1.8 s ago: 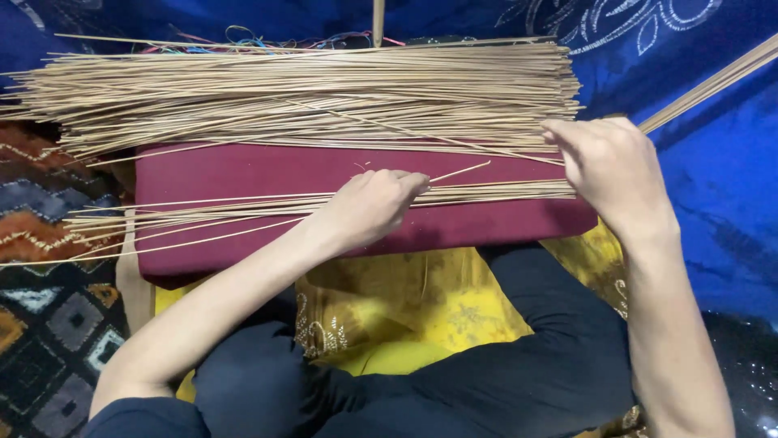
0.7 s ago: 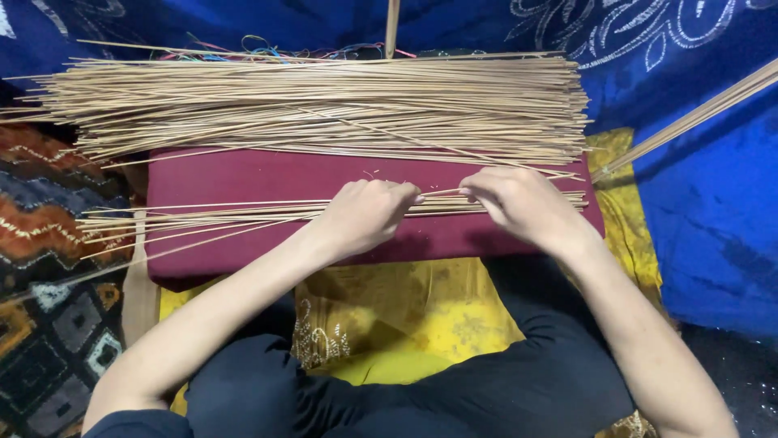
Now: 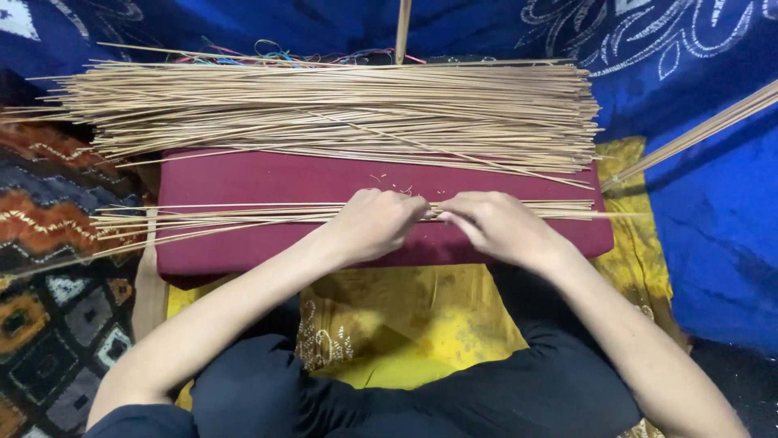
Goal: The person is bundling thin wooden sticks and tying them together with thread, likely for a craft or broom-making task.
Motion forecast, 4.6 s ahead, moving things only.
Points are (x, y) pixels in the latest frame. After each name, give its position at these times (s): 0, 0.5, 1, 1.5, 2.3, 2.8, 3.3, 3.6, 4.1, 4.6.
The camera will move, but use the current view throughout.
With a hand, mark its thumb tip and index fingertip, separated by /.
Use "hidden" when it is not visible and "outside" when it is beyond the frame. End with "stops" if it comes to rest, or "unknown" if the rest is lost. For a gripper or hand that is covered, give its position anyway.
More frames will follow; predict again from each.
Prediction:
thin wooden stick: (340, 218) (396, 195) (433, 203) (417, 189) (406, 200) (398, 202) (406, 198) (378, 203) (372, 206) (370, 200)
left hand: (407, 213)/(411, 220) (397, 199)/(400, 206) (404, 205)/(404, 214) (400, 195)/(405, 194) (404, 212)/(400, 216) (417, 209)/(392, 210) (414, 205)/(418, 199) (408, 208)/(413, 213) (396, 214)/(411, 219) (388, 205)/(400, 218)
right hand: (450, 215)/(445, 224) (469, 193)/(465, 205) (442, 208)/(446, 220) (463, 198)/(451, 200) (474, 203)/(452, 204) (459, 204)/(446, 210) (463, 202)/(454, 213) (464, 201)/(452, 210) (473, 200)/(455, 202) (455, 202)/(450, 215)

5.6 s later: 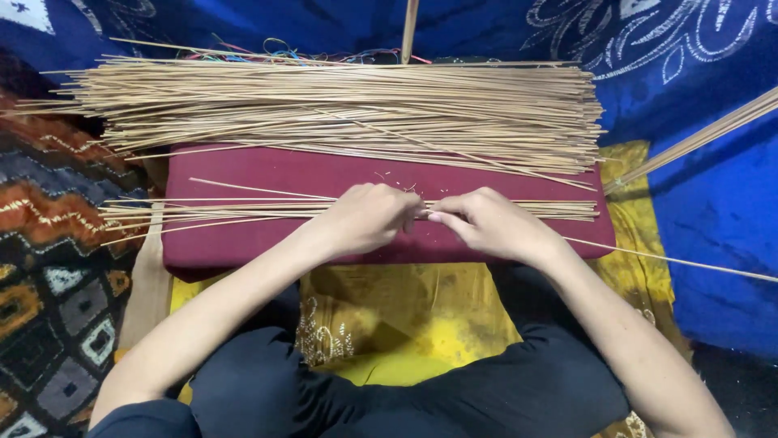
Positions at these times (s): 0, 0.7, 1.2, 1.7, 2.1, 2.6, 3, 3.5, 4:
thin wooden stick: (498, 223) (547, 235) (580, 251) (585, 246) (585, 236) (569, 230) (557, 244) (500, 221) (437, 187)
left hand: (396, 213)/(409, 223) (383, 208)/(397, 216) (387, 212)/(396, 223) (366, 208)/(375, 216) (354, 205)/(362, 214) (331, 198)/(350, 184) (332, 182)/(349, 182) (349, 187)/(363, 186) (341, 173)/(357, 174)
right hand: (443, 217)/(437, 232) (459, 209)/(453, 226) (435, 215)/(424, 229) (435, 212)/(440, 235) (427, 201)/(423, 221) (437, 198)/(420, 211) (422, 201)/(404, 205) (402, 203)/(386, 210) (423, 189)/(414, 199)

